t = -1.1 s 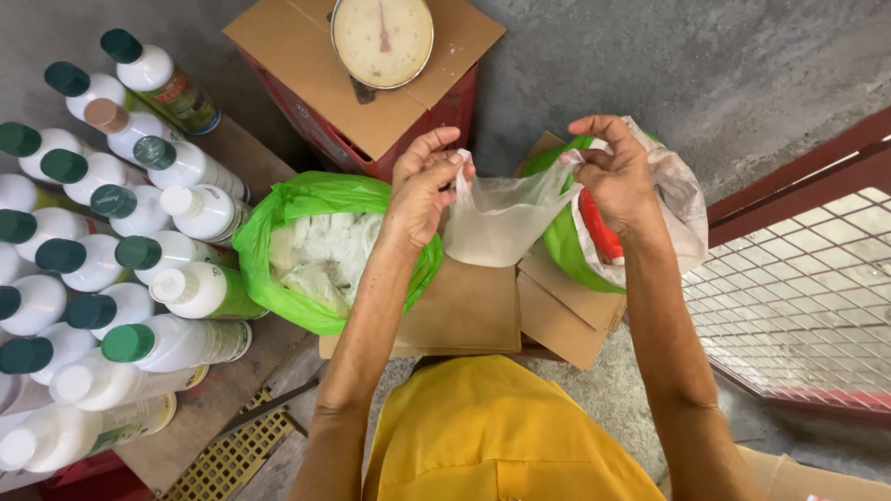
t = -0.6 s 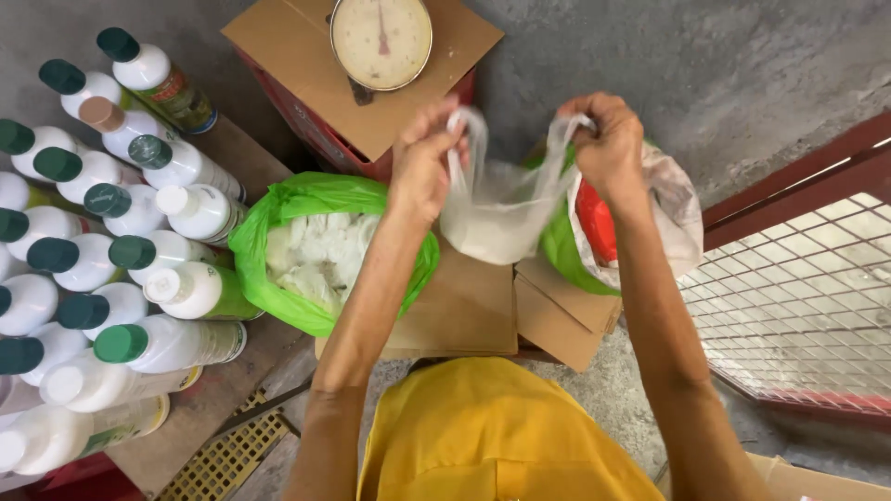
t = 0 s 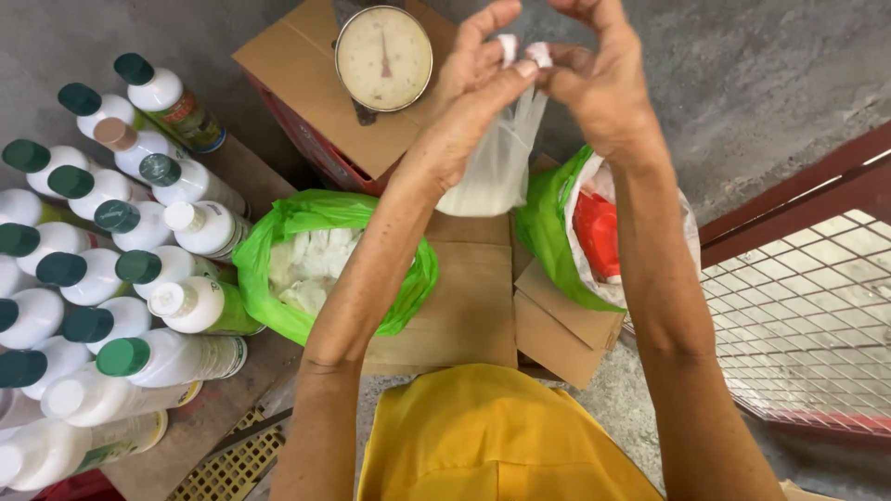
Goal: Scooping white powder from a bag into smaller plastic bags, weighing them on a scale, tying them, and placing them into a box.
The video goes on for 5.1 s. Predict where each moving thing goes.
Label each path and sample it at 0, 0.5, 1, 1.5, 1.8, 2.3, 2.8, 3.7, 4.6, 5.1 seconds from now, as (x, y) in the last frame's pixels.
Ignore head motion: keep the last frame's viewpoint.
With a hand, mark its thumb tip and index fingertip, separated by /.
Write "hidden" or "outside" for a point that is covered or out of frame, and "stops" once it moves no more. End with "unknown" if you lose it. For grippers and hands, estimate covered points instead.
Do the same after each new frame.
small translucent plastic bag of white powder: (493, 160) (513, 189) (508, 238) (485, 234) (483, 234) (514, 300) (495, 279) (501, 258) (501, 283) (498, 287)
left hand: (523, 67)/(507, 9) (478, 215)/(453, 124) (527, 259)/(528, 250) (475, 229)/(472, 215) (491, 192)/(487, 187) (528, 260)/(518, 251) (487, 263)/(493, 254) (498, 263)/(496, 259) stops
right hand: (534, 72)/outside (544, 102)/(553, 11) (540, 144)/(489, 82) (599, 246)/(585, 230) (503, 311)/(497, 315) (514, 236)/(508, 235) (519, 238)/(517, 250) (504, 270)/(506, 266) (507, 264)/(505, 257) (512, 268)/(510, 258)

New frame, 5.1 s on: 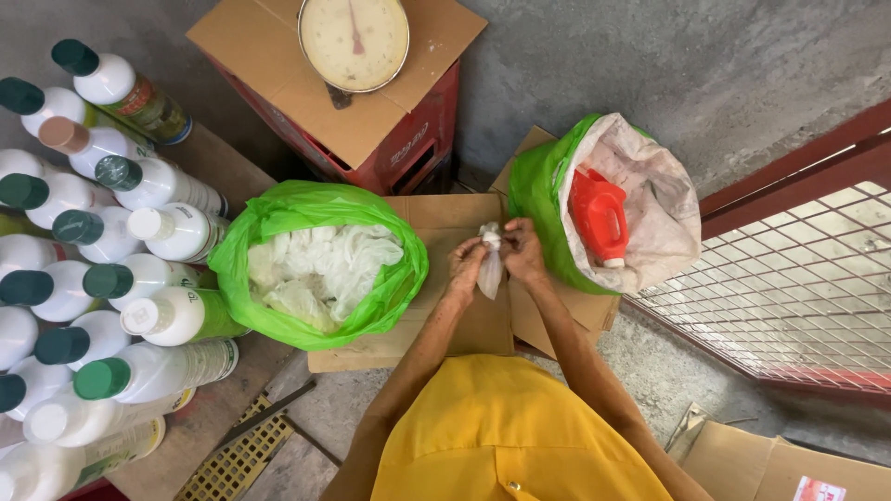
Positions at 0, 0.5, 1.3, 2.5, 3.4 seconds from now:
small translucent plastic bag of white powder: (490, 264) (490, 262) (500, 276) outside outside
left hand: (484, 244)/(486, 239) (487, 248)/(493, 241) (508, 293)/(506, 255) outside outside
right hand: (503, 244)/(501, 233) (494, 251)/(499, 231) (499, 265)/(497, 244) outside outside

